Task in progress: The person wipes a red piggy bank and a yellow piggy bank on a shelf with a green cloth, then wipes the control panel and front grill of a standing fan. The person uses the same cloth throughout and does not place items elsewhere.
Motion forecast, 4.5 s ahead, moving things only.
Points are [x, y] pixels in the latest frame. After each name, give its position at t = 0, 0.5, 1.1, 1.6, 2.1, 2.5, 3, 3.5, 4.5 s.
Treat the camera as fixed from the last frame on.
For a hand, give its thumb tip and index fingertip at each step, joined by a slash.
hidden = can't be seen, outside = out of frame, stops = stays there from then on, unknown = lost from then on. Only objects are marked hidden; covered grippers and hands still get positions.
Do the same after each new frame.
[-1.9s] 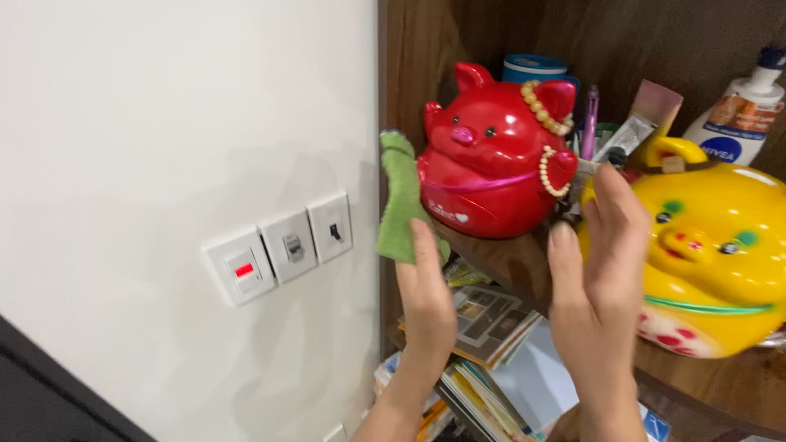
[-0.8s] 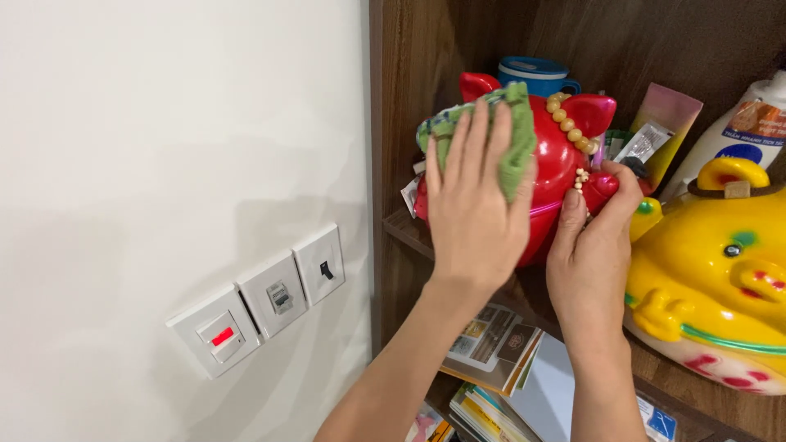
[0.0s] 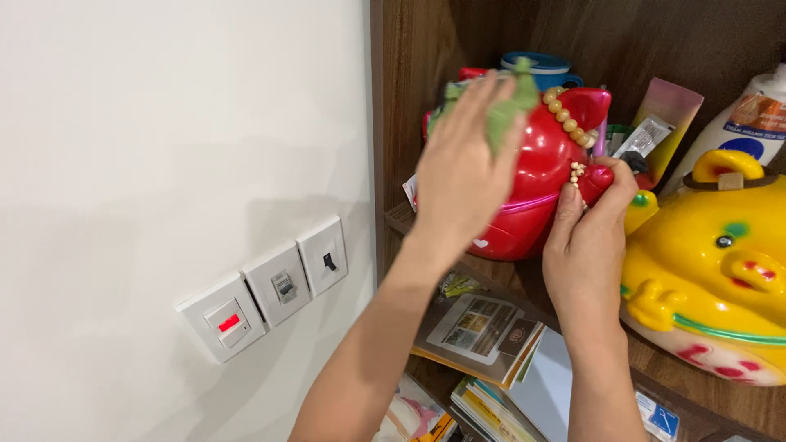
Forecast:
green cloth: [491, 104] [471, 186] [452, 123] [478, 111] [456, 173] [493, 192] [449, 189] [439, 180] [421, 168]
left hand: [523, 114]/[511, 79] [508, 225]/[481, 169] [460, 129]/[451, 103] [507, 121]/[493, 80] [489, 216]/[465, 164] [539, 231]/[533, 179] [476, 222]/[452, 175] [477, 200]/[436, 164] [425, 167]/[421, 157]
right hand: [576, 192]/[600, 165] [580, 187]/[607, 162] [579, 189]/[606, 164] [578, 187]/[603, 164] [584, 189]/[610, 163] [586, 190]/[610, 161] [586, 192]/[609, 166] [587, 191]/[611, 163] [593, 189]/[613, 163]

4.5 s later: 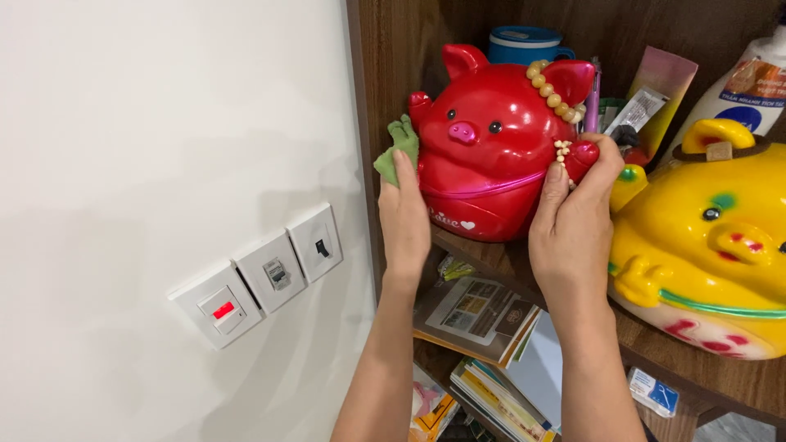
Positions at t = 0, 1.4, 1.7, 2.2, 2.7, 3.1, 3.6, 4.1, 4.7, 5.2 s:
green cloth: [398, 150] [474, 195] [509, 245] [709, 350] outside [785, 334] [780, 332] outside outside outside
small cream bead bracelet: [562, 156] [562, 156] [582, 168] [541, 265] [511, 251] [515, 258] [583, 131] [571, 163] [580, 164] [580, 164]
left hand: [398, 148]/[400, 139] [509, 236]/[512, 183] [533, 289]/[543, 237] [641, 296]/[653, 246] [560, 270]/[567, 256] [510, 275]/[527, 264] [580, 145]/[598, 128] [612, 191]/[595, 202] [720, 273]/[655, 179] [742, 323]/[629, 155]
right hand: [566, 165]/[587, 138] [555, 182]/[628, 127] [569, 241]/[580, 182] [716, 353]/[719, 346] outside outside [785, 365]/[782, 311] outside outside [768, 343]/outside

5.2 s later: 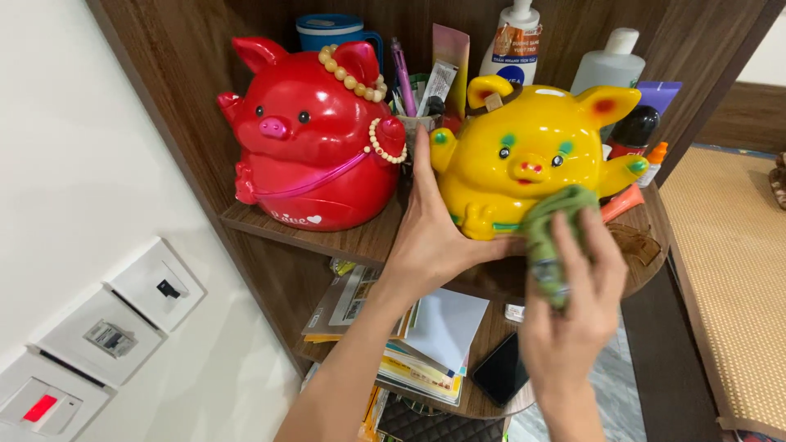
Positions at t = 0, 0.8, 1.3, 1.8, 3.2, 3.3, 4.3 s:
green cloth: [555, 236] [604, 233] [564, 168] [571, 164] [618, 262] [588, 262] [516, 276]
left hand: [522, 248]/[419, 127] [523, 258]/[430, 134] [508, 259]/[432, 136] [508, 262]/[429, 134] [518, 260]/[430, 135] [517, 262]/[428, 136] [503, 274]/[420, 156]
right hand: [545, 257]/[564, 219] [578, 254]/[625, 215] [526, 209]/[508, 143] [532, 204]/[537, 139] [584, 277]/[624, 233] [561, 277]/[607, 237] [501, 303]/[499, 256]

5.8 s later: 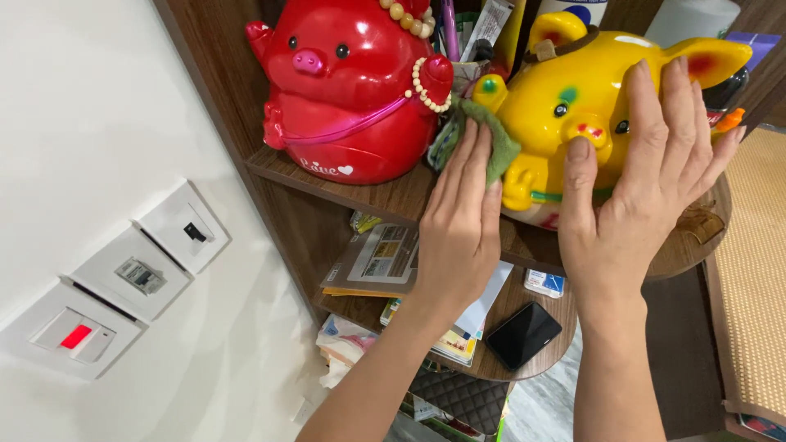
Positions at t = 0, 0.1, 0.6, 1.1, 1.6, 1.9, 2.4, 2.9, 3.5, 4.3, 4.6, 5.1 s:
green cloth: [473, 141] [473, 152] [457, 273] [612, 377] outside outside outside hidden hidden hidden hidden hidden
left hand: [493, 186]/[488, 130] [491, 201]/[489, 147] [417, 304]/[406, 266] [548, 332]/[578, 317] outside outside outside outside unknown
right hand: [581, 137]/[639, 72] [576, 140]/[638, 74] [595, 169]/[675, 103] [723, 387]/[717, 344] outside outside outside unknown

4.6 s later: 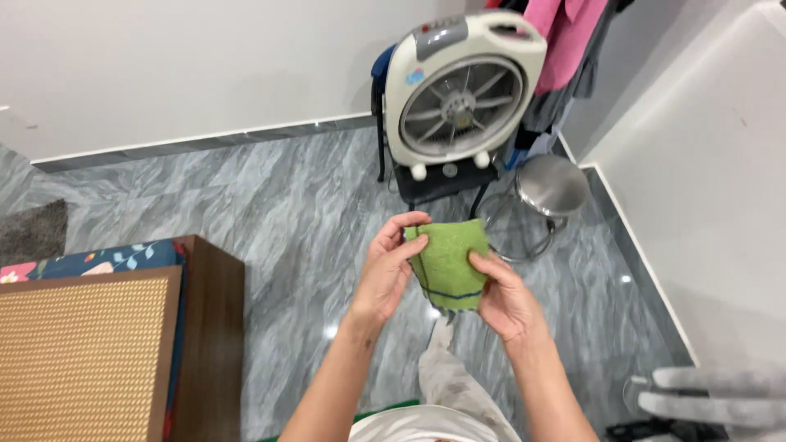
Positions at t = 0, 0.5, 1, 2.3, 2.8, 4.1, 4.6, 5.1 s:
green cloth: [451, 263] [514, 89] [468, 17] [474, 14] [534, 28] [496, 7] [510, 7] [531, 42]
left hand: [426, 237]/[421, 214] [424, 112]/[427, 110] [419, 51]/[407, 40] [440, 31]/[408, 20] stops
right hand: [470, 254]/[463, 237] [529, 74]/[525, 76] [451, 41]/[453, 13] [462, 32]/[457, 12] [535, 26]/[541, 29] [479, 18]/[480, 10] [509, 13]/[510, 9] [520, 55]/[530, 56]

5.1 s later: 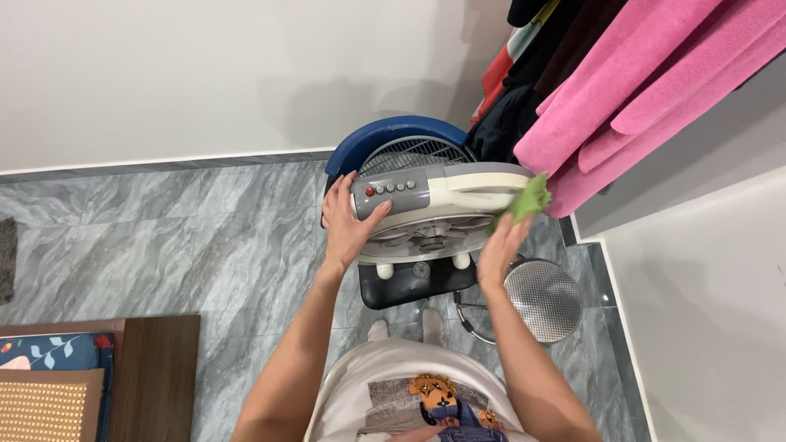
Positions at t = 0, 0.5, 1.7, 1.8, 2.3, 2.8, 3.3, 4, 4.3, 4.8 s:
green cloth: [527, 200] [505, 204] [520, 172] [473, 172] [516, 167] [450, 173] [531, 170] [444, 171] [525, 170] [483, 168]
right hand: [508, 222]/[525, 212] [496, 214]/[507, 196] [507, 178]/[522, 162] [445, 198]/[454, 169] [512, 185]/[517, 167] [426, 199]/[424, 177] [527, 186]/[532, 169] [422, 202]/[421, 171] [517, 187]/[528, 172] [459, 190]/[463, 164]

